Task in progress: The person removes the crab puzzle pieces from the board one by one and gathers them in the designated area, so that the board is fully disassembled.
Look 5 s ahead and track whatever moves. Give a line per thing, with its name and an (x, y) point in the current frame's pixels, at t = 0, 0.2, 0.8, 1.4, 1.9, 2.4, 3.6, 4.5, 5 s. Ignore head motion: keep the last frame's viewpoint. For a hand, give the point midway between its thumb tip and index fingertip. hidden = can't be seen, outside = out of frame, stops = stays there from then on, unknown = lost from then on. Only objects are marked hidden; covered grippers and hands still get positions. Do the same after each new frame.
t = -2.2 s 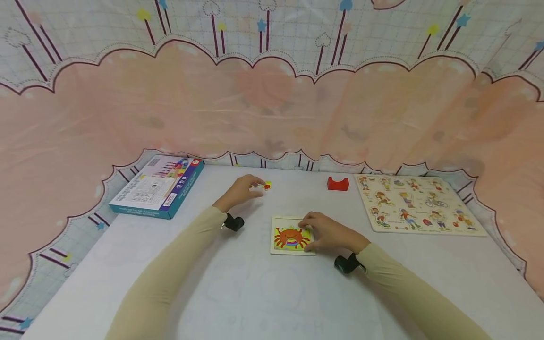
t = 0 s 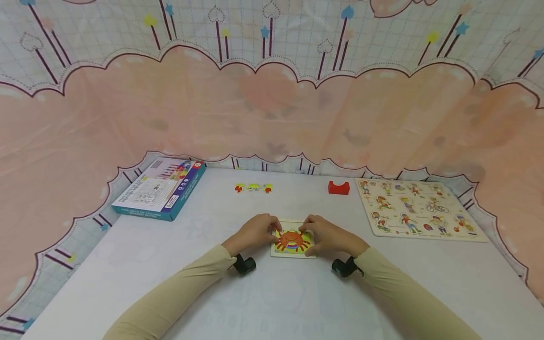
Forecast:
yellow and orange jigsaw piece with crab's left side: (281, 236) (281, 236) (282, 236) (281, 236) (281, 236) (263, 215) (237, 196) stops
left hand: (274, 237) (274, 236) (274, 238) (274, 238) (274, 238) (255, 216) (230, 197) stops

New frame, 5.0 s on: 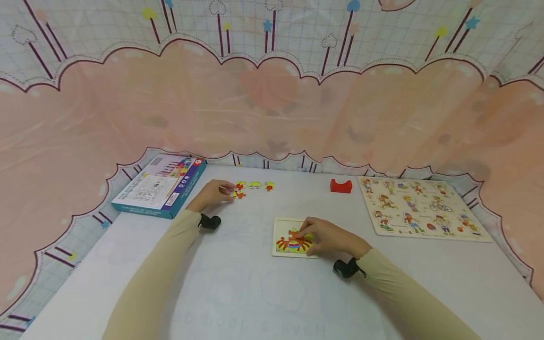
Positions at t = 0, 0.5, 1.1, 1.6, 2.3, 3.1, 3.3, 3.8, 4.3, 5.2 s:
orange jigsaw piece with crab's body: (294, 234) (294, 234) (294, 234) (295, 236) (295, 236) (296, 235) (296, 235) (296, 234) (296, 232) (257, 193)
left hand: (230, 194) (253, 203) (284, 230) (287, 234) (288, 234) (288, 234) (288, 234) (289, 233) (289, 231) (251, 193)

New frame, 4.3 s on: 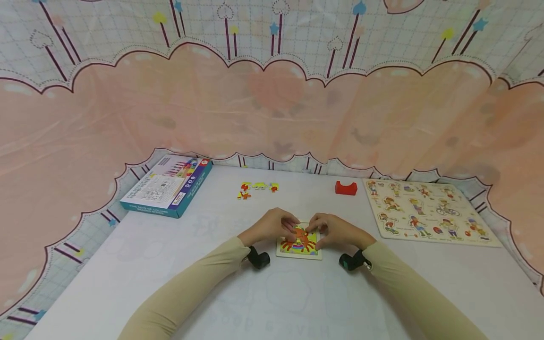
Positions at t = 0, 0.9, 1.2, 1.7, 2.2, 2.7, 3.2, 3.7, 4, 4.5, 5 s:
orange jigsaw piece with crab's body: (300, 233) (261, 194) stops
left hand: (293, 232) (256, 193) (252, 192) (252, 194) (251, 196) (258, 198) (292, 227) (300, 238) stops

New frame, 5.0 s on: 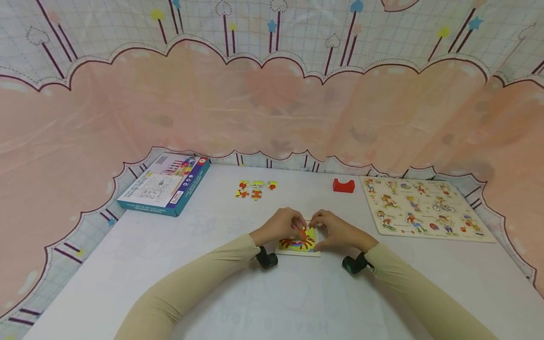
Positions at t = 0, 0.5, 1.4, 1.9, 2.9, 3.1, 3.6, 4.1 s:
yellow and orange jigsaw piece with crab's right side: (308, 233) (292, 215) (270, 189) (269, 194) stops
left hand: (299, 233) (284, 216) (263, 191) (260, 194) (271, 203) (278, 220) (279, 241) (279, 243)
right hand: (304, 239) (303, 237) (301, 237) (300, 239) (301, 239) (303, 234) (300, 224) (299, 227)

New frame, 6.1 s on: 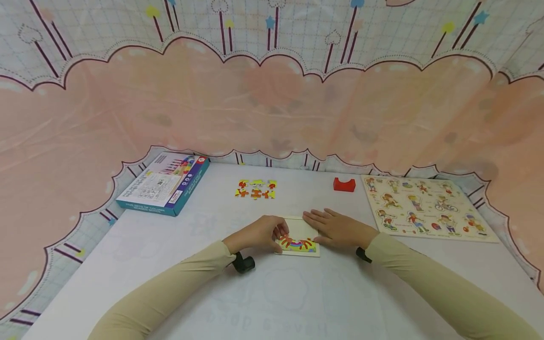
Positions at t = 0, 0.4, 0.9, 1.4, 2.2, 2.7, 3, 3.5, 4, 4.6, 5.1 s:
yellow jigsaw corner piece with crab legs: (285, 243) (284, 242) (271, 226) (242, 206) (238, 204) stops
left hand: (280, 243) (279, 241) (265, 226) (238, 208) (232, 203) (230, 204) (229, 204) (239, 206) (277, 232) (286, 245) (287, 245)

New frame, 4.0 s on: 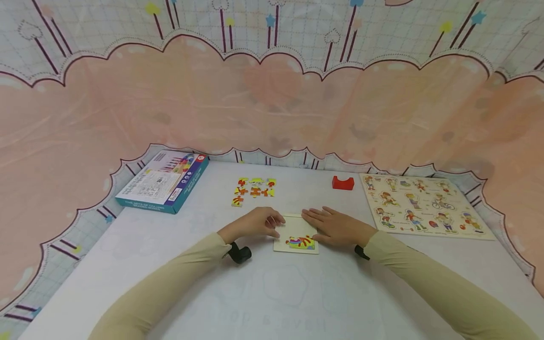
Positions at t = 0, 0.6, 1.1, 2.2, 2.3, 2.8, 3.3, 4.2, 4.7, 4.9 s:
jigsaw piece with rainbow stripes: (294, 243) (295, 242) (295, 242) (296, 242) (296, 242) (294, 235) (266, 204) (253, 201) stops
left hand: (276, 230) (285, 242) (287, 242) (288, 242) (288, 241) (286, 235) (258, 206) (246, 201) stops

